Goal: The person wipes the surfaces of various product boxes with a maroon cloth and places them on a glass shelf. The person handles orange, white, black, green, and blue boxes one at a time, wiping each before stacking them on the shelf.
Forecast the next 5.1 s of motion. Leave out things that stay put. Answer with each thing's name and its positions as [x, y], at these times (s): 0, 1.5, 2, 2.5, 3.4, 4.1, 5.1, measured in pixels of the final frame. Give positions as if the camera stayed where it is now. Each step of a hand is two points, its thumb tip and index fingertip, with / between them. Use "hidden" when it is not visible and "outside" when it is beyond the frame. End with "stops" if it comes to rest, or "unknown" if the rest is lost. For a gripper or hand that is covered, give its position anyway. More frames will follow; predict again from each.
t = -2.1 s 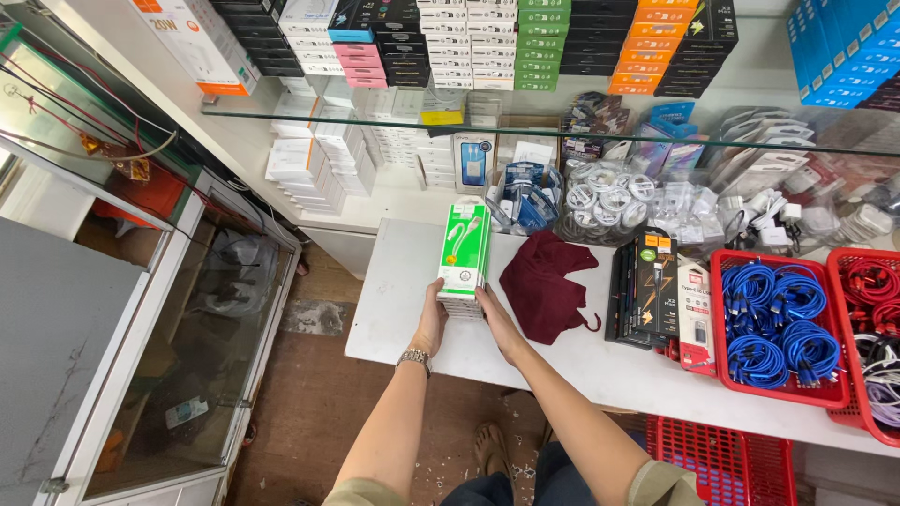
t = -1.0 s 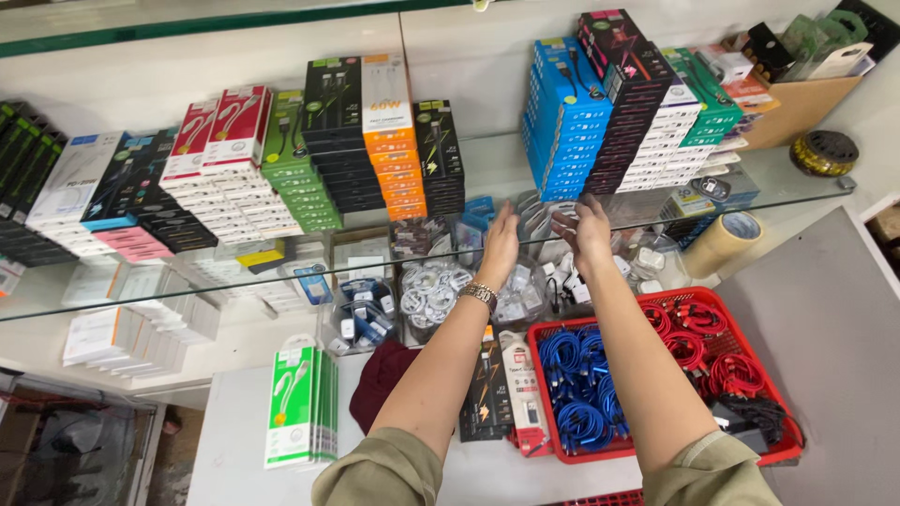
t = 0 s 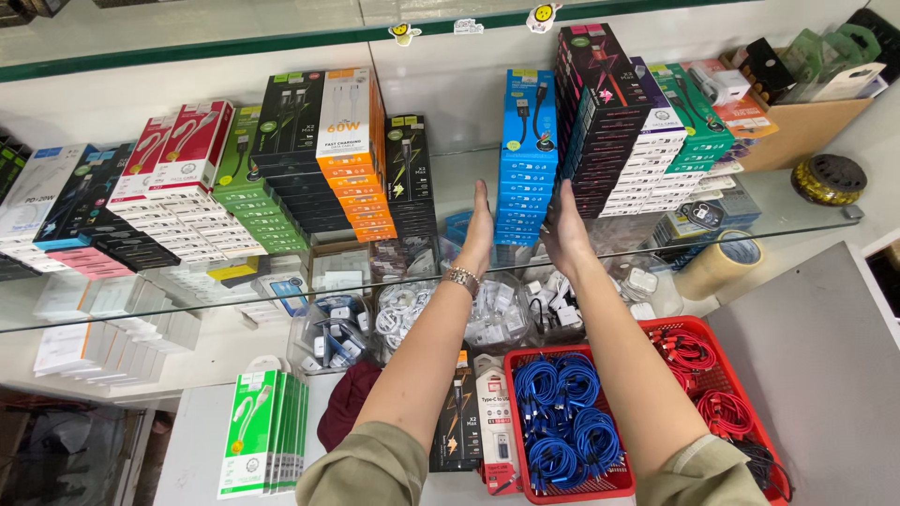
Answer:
stack of blue cable boxes: [526, 155] [320, 408] [316, 413] [342, 407] [313, 408] [279, 422] [279, 422]
maroon cloth: [346, 405] [346, 405] [346, 405] [346, 405] [346, 405] [365, 433] [516, 228]
left hand: [478, 184]/[489, 190] [288, 465]/[325, 441] [293, 467]/[331, 451] [318, 458]/[352, 440] [256, 476]/[267, 505] [208, 440]/[217, 425] [469, 242]/[466, 229]
right hand: [567, 184]/[540, 189] [356, 448]/[341, 433] [352, 453]/[344, 437] [388, 439]/[373, 429] [360, 431]/[349, 423] [341, 432]/[360, 397] [491, 246]/[524, 186]

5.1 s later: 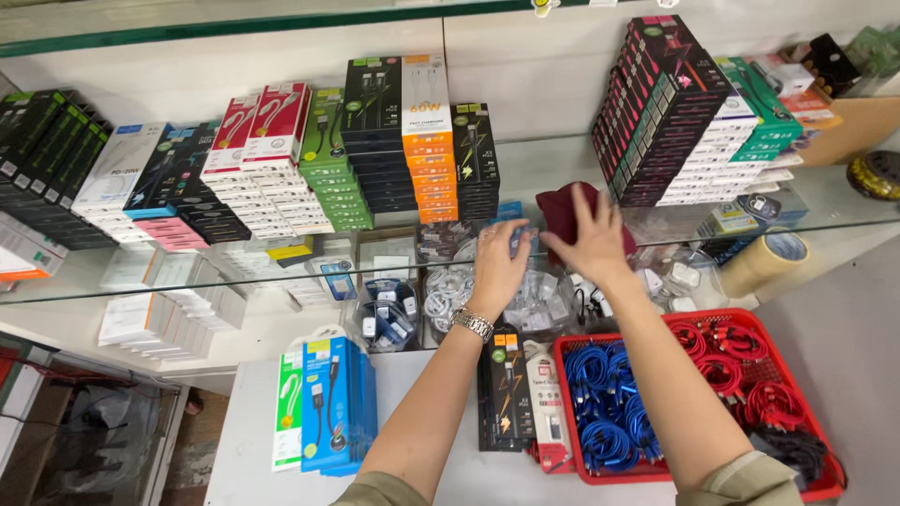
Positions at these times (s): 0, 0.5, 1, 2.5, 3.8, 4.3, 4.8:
maroon cloth: [577, 219] [558, 148] [537, 202] [495, 345] [426, 408] [437, 422] [441, 410]
black cable boxes with orange label: [506, 388] [506, 388] [506, 388] [460, 387] [417, 341] [401, 340] [404, 340]
left hand: [526, 234]/[523, 222] [519, 211]/[515, 198] [499, 221]/[498, 204] [462, 360]/[475, 349] [386, 322]/[431, 316] [359, 317]/[408, 302] [368, 324]/[384, 317]
right hand: [543, 239]/[577, 181] [527, 160]/[539, 129] [509, 229]/[501, 202] [497, 322]/[505, 294] [422, 411]/[439, 358] [432, 433]/[443, 379] [424, 398]/[448, 345]

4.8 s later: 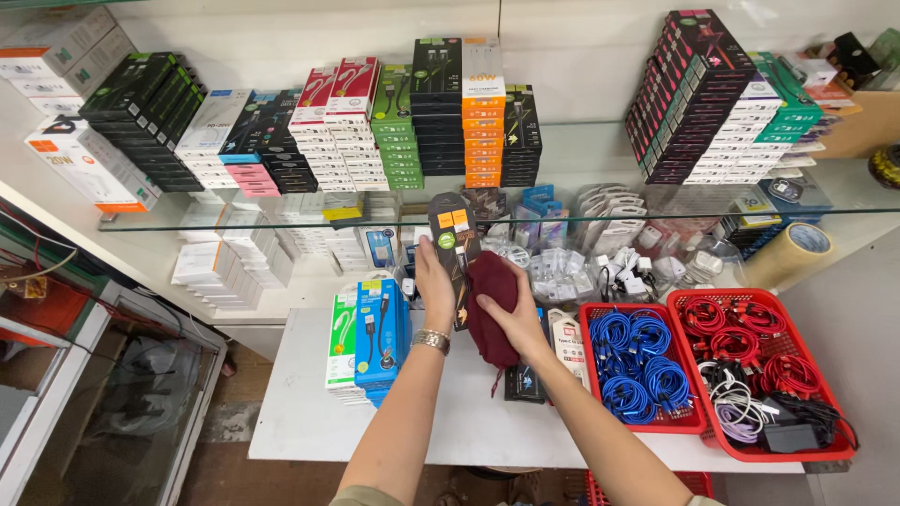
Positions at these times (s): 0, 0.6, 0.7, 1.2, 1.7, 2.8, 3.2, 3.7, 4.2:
maroon cloth: [492, 305] [475, 271] [475, 254] [473, 359] [464, 337] stops
black cable boxes with orange label: [458, 256] [479, 302] [480, 288] [427, 268] [505, 235] [551, 143] stops
left hand: [427, 242]/[438, 244] [444, 253]/[478, 249] [439, 244]/[472, 238] [383, 230]/[418, 233] [488, 214]/[486, 204] [557, 188]/[553, 173] [553, 186]/[552, 173] [526, 238]/[525, 236] [520, 322]/[502, 320]
right hand: [477, 298]/[498, 259] [470, 257]/[489, 230] [467, 250]/[482, 223] [470, 313]/[484, 295] [526, 265]/[532, 242] [561, 179]/[563, 152] [560, 173]/[560, 145] [547, 246]/[546, 247] [524, 325]/[536, 315]

